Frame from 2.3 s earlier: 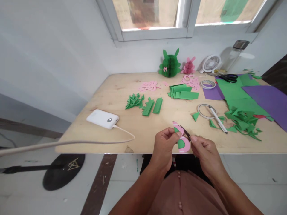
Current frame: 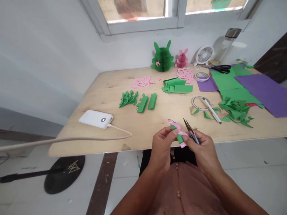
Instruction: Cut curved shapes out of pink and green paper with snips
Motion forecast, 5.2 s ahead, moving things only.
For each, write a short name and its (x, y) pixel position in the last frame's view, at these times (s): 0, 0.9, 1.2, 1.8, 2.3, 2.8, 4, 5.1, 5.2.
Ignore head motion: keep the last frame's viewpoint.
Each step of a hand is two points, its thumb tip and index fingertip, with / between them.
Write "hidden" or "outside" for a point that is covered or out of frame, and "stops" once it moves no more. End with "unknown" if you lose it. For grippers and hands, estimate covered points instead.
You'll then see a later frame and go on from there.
small thread snips: (191, 131) (189, 135) (192, 134) (184, 133) stops
left hand: (179, 130)/(178, 130) (177, 135)/(174, 140) (174, 134)/(171, 138) (177, 136)/(174, 140) stops
right hand: (182, 136)/(184, 141) (181, 139)/(181, 143) (185, 139)/(183, 142) (187, 134)/(188, 148) (187, 134)/(194, 149) stops

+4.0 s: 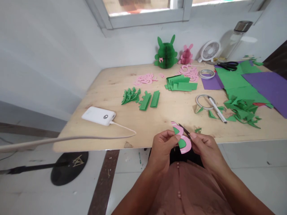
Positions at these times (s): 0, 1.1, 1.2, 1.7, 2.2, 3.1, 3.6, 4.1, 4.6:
pink and green paper cutout: (181, 137) (180, 138) (180, 137) (180, 138) (180, 138) (180, 138) (182, 141) (184, 143) (182, 147)
small thread snips: (187, 133) (187, 133) (187, 133) (188, 133) (187, 134) (188, 133) (193, 132) (193, 130) (191, 133)
left hand: (182, 135)/(179, 139) (181, 136)/(178, 140) (181, 136)/(177, 139) (181, 136)/(176, 139) (181, 136)/(176, 140) (181, 136)/(176, 139) (183, 140)/(179, 144) (186, 142)/(183, 146) (181, 137)/(179, 136)
right hand: (190, 133)/(198, 149) (189, 134)/(197, 149) (189, 135)/(196, 149) (191, 134)/(194, 148) (190, 134)/(198, 149) (190, 134)/(193, 147) (187, 137)/(184, 136) (184, 136)/(187, 141) (183, 138)/(185, 144)

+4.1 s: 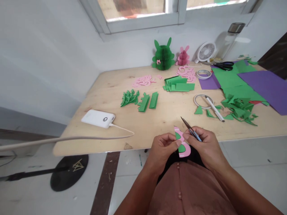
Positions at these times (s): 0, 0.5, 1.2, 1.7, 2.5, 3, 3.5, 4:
pink and green paper cutout: (182, 142) (181, 146) (180, 148) (185, 144) (184, 131) (179, 125) stops
small thread snips: (191, 130) (189, 132) (193, 136) (199, 138) (196, 126) (193, 123) stops
left hand: (184, 141)/(181, 146) (179, 136)/(177, 136) (174, 135)/(174, 138) (180, 131)/(179, 134) (184, 128)/(181, 133) (178, 121)/(177, 127) (177, 120)/(178, 124) (179, 123)/(178, 126)
right hand: (183, 135)/(185, 140) (181, 138)/(183, 143) (185, 140)/(184, 145) (191, 143)/(192, 150) (188, 132)/(190, 136) (186, 125)/(185, 131) stops

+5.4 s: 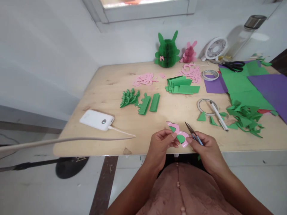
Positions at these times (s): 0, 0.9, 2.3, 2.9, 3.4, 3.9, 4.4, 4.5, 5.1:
pink and green paper cutout: (178, 134) (178, 136) (178, 137) (177, 136) (173, 129) (170, 117) (167, 113) stops
small thread snips: (193, 134) (193, 135) (192, 136) (192, 135) (194, 133) (187, 138) (181, 134) (181, 134) (180, 129)
left hand: (178, 133)/(176, 137) (179, 134)/(177, 138) (179, 136)/(177, 140) (179, 136)/(177, 140) (173, 128)/(172, 134) (170, 117)/(170, 121) (167, 115)/(167, 119) (168, 115)/(167, 120) (169, 115)/(168, 121)
right hand: (185, 138)/(187, 145) (185, 139)/(186, 144) (185, 140)/(187, 146) (185, 141)/(186, 145) (195, 133)/(188, 136) (190, 137)/(181, 141) (185, 133)/(176, 138) (185, 132)/(175, 137) (184, 128)/(178, 143)

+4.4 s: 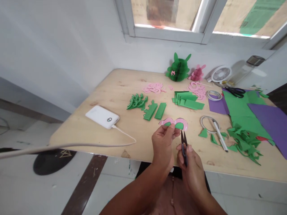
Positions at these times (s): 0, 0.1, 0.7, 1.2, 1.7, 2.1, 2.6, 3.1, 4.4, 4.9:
small thread snips: (184, 146) (184, 145) (184, 140) stops
right hand: (189, 146)/(178, 149) (189, 144)/(177, 147) (189, 140)/(181, 154) (190, 140)/(182, 157) stops

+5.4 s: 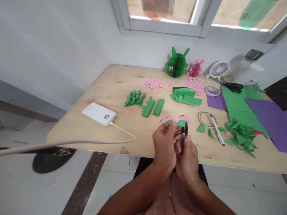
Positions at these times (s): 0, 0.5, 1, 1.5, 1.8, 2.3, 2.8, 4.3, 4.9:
small thread snips: (184, 136) (184, 136) (184, 136) (184, 136) (184, 137) (184, 137) (184, 137) (184, 139) (183, 142)
right hand: (189, 136)/(180, 151) (189, 136)/(180, 152) (190, 136)/(180, 151) (189, 136)/(181, 151) (189, 137)/(181, 152) (188, 137)/(181, 151) (187, 137)/(178, 145) (190, 139)/(178, 144) (188, 141)/(176, 146)

